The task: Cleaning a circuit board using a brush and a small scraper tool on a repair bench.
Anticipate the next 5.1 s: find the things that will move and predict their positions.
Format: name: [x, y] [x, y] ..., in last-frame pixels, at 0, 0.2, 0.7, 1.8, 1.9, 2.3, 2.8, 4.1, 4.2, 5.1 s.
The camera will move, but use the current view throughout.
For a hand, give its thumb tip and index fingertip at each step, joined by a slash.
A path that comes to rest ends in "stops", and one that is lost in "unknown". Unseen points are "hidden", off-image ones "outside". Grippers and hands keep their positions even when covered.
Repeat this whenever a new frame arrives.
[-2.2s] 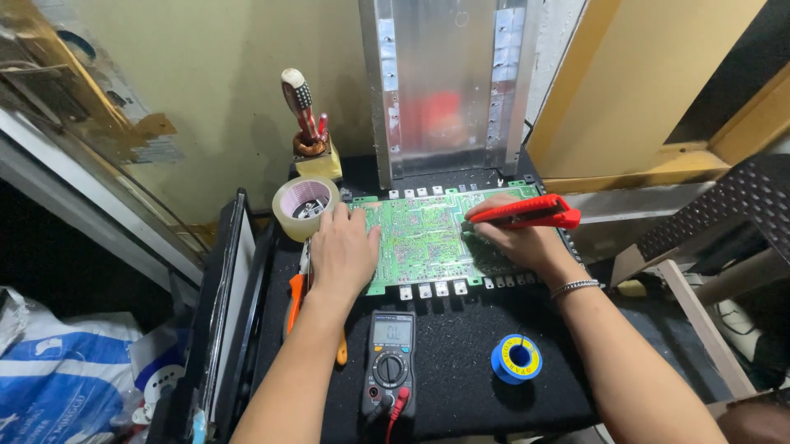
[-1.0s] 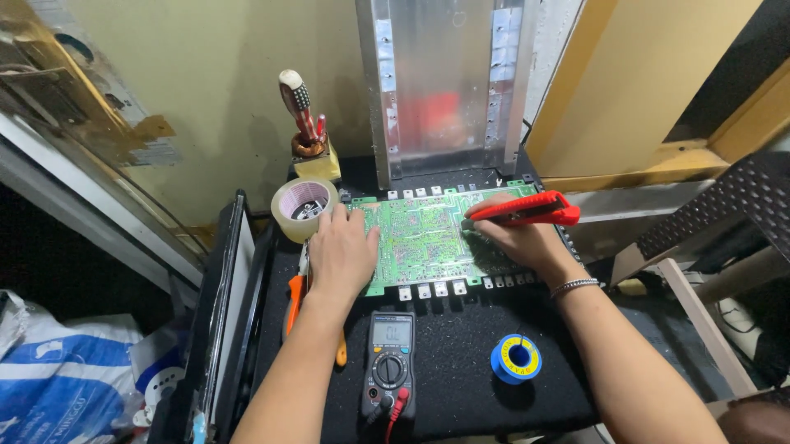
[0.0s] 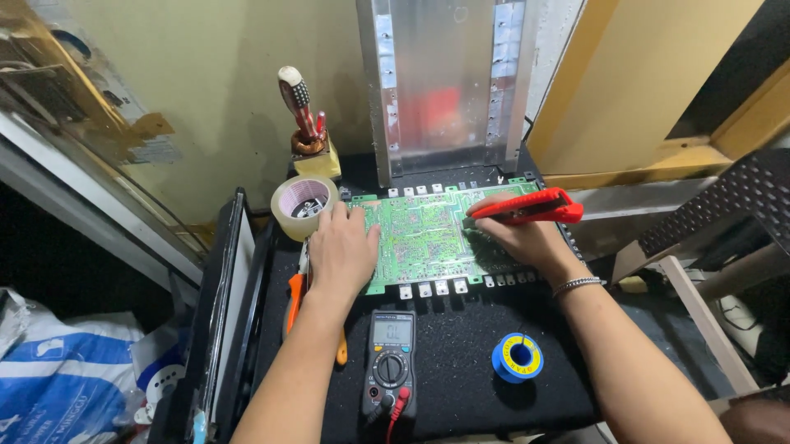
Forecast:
red utility knife: [527, 206] [527, 207] [531, 200] [528, 202] [527, 206] [529, 203] [527, 205] [531, 202] [527, 210] [675, 182]
left hand: [378, 226]/[362, 220] [377, 226]/[362, 220] [377, 227]/[362, 220] [378, 228]/[361, 221] [378, 227]/[362, 221] [378, 225]/[362, 219] [378, 227]/[361, 220] [377, 226]/[362, 219] [378, 227]/[362, 220] [305, 192]/[305, 191]
right hand: [477, 217]/[473, 213] [476, 218]/[473, 213] [478, 214]/[473, 213] [477, 216]/[474, 212] [476, 218]/[472, 213] [478, 221]/[476, 217] [475, 218]/[472, 212] [477, 213]/[473, 209] [472, 223]/[466, 216] [645, 155]/[604, 181]

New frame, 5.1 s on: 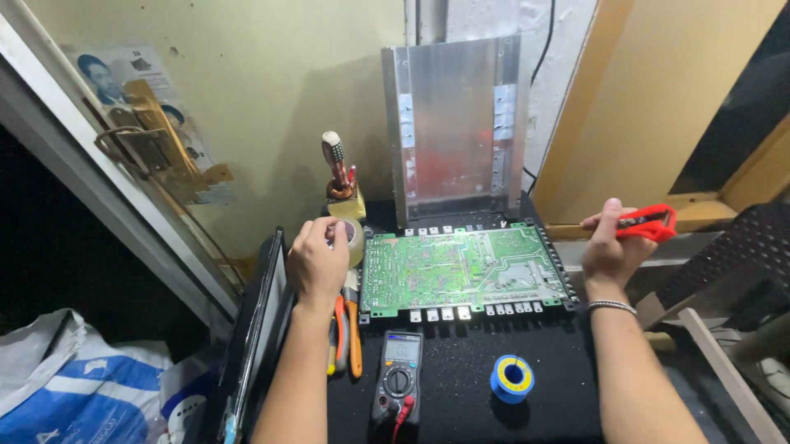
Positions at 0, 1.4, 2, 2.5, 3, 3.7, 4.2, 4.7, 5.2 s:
red utility knife: [639, 223] [517, 236] [512, 233] [512, 233] [512, 233] [537, 204] [528, 233] [509, 233] [510, 232]
orange-handled paintbrush: [353, 323] [353, 323] [469, 258] [492, 242] [462, 246] [381, 213] [378, 214] [387, 219] [389, 222]
left hand: [338, 226]/[337, 225] [342, 284]/[336, 291] [429, 225]/[433, 227] [398, 242]/[385, 237] [434, 262]/[447, 236] [371, 241]/[372, 238] [365, 241]/[370, 234] [371, 247]/[374, 239] [372, 248]/[373, 233]
right hand: [617, 202]/[587, 224] [522, 237]/[541, 219] [447, 261]/[443, 239] [486, 238]/[489, 246] [457, 261]/[455, 230] [535, 222]/[556, 206] [490, 224]/[485, 238] [467, 245]/[470, 252] [463, 248]/[472, 257]

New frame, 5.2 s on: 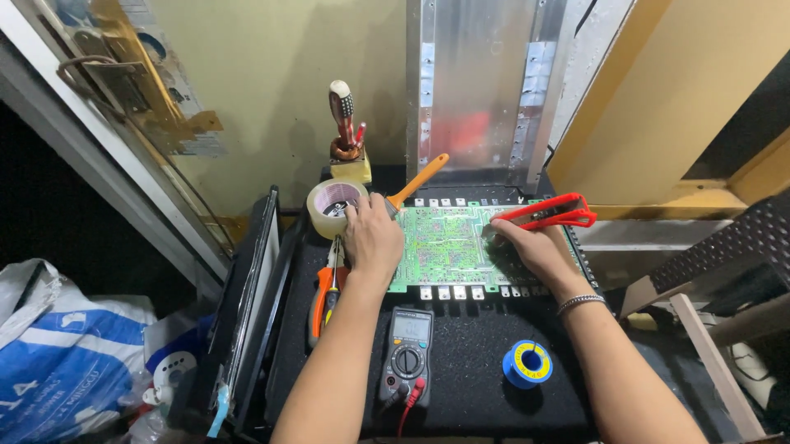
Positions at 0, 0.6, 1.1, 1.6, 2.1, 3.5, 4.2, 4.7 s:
red utility knife: [546, 212] [546, 210] [547, 211] [546, 210] [547, 208] [547, 225] [506, 266] [482, 289]
orange-handled paintbrush: [406, 191] [406, 191] [407, 191] [408, 192] [408, 192] [392, 170] [315, 258] [357, 273]
left hand: [379, 217]/[379, 200] [377, 219]/[381, 202] [379, 220]/[380, 203] [380, 221]/[380, 205] [379, 222]/[382, 203] [389, 200]/[387, 196] [313, 293]/[309, 280] [336, 306]/[333, 300]
right hand: [483, 224]/[491, 235] [481, 226]/[495, 237] [481, 222]/[496, 233] [478, 225]/[494, 235] [477, 228]/[492, 236] [490, 226]/[490, 229] [509, 245]/[491, 224] [497, 251]/[490, 255]

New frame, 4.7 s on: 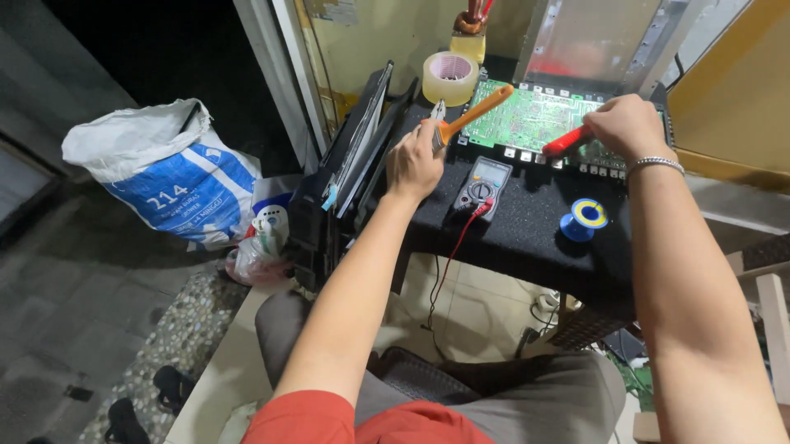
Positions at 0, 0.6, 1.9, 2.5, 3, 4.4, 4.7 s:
red utility knife: [570, 141] [615, 123] [681, 115] [682, 114] [693, 137] [671, 155] [671, 155]
orange-handled paintbrush: [459, 123] [461, 119] [456, 117] [454, 116] [451, 116] [652, 87] [620, 101]
left hand: [438, 140]/[438, 131] [442, 141]/[442, 125] [438, 140]/[442, 122] [436, 144]/[440, 121] [436, 140]/[437, 120] [541, 89]/[537, 47] [486, 90]/[488, 79]
right hand: [593, 124]/[584, 132] [612, 82]/[615, 73] [596, 122]/[593, 120] [596, 127]/[596, 124] [602, 121]/[598, 119] [614, 74]/[615, 60] [592, 93]/[595, 86]

